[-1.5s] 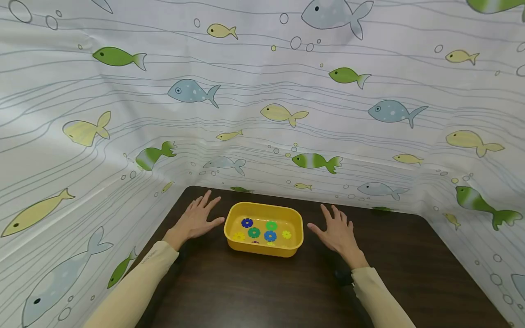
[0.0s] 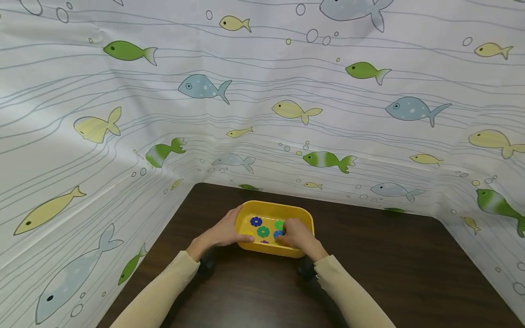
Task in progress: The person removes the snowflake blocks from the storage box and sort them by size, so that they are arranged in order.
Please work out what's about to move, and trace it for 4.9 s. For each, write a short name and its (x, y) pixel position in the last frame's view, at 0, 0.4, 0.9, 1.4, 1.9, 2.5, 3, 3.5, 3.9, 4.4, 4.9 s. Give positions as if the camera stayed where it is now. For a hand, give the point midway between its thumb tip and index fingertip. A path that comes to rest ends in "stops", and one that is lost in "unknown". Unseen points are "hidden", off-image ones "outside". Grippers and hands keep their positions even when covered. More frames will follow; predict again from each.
light blue snowflake block: (279, 235) (278, 234) (278, 234) (278, 231) (283, 228) (298, 229) (314, 231) (321, 234) (320, 237) stops
right hand: (276, 243) (274, 242) (272, 240) (272, 238) (277, 236) (293, 233) (309, 235) (316, 237) (316, 241) (313, 243) (312, 243)

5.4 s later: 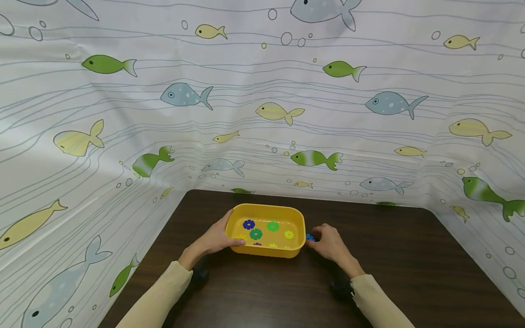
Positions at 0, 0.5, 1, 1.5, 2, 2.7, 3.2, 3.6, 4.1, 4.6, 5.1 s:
right hand: (307, 239) (305, 227) (284, 227) (272, 234) (268, 233) (267, 233) (267, 235) (265, 232) (267, 234) stops

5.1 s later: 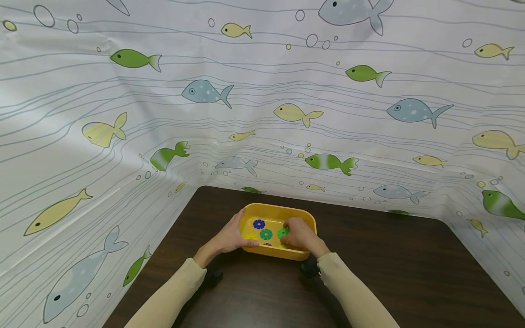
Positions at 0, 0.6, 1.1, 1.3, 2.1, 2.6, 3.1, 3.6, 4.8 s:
light green snowflake block: (283, 232) (285, 230) (292, 231) (299, 232) (325, 236) (333, 241) (333, 244) (332, 245) hidden
right hand: (277, 239) (278, 235) (288, 236) (294, 236) (320, 239) (328, 243) (330, 247) (329, 247) (317, 236)

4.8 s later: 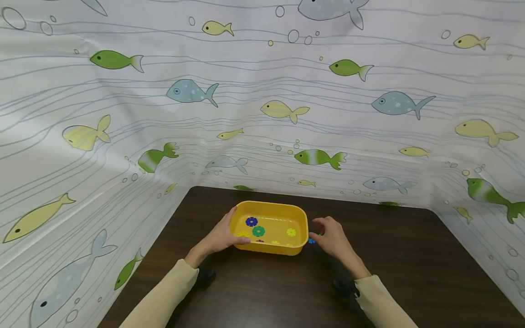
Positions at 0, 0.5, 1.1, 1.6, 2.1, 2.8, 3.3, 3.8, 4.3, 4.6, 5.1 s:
dark green snowflake block: (258, 231) (258, 231) (258, 231) (258, 231) (257, 231) (258, 230) (270, 226) (283, 225) (300, 228) (309, 229) (325, 232)
right hand: (308, 231) (293, 227) (262, 229) (254, 237) (252, 238) (253, 237) (264, 233) (280, 230) (297, 233) (307, 234) (323, 237)

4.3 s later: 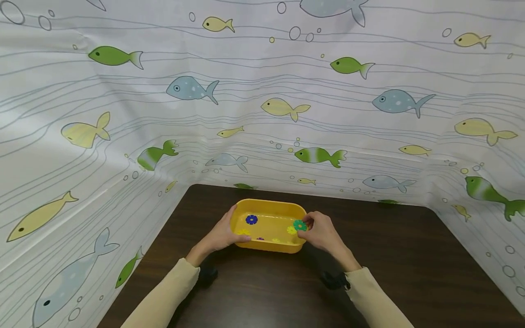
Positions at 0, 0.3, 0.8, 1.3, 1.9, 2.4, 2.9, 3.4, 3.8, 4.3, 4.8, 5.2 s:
dark green snowflake block: (300, 226) (310, 227) (326, 229) (336, 234) stops
right hand: (297, 230) (307, 232) (323, 234) (333, 238) (336, 241) (336, 241) (337, 238) (317, 229) (291, 227) (260, 231) (244, 234) (242, 234)

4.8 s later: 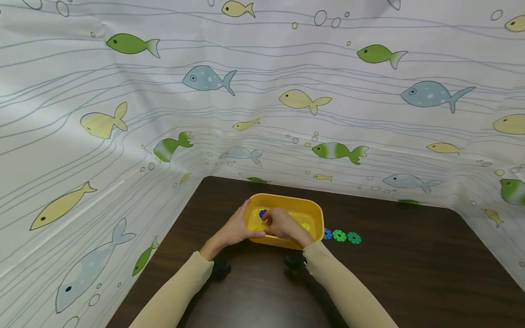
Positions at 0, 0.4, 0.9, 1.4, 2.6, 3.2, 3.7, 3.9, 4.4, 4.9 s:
yellow snowflake block: (257, 228) (257, 228) (257, 228) (256, 227) (256, 226) (266, 225) (286, 217) (297, 216) (329, 216) (355, 226)
right hand: (258, 229) (255, 229) (255, 230) (251, 230) (250, 231) (260, 229) (281, 221) (293, 219) (326, 219) (351, 230)

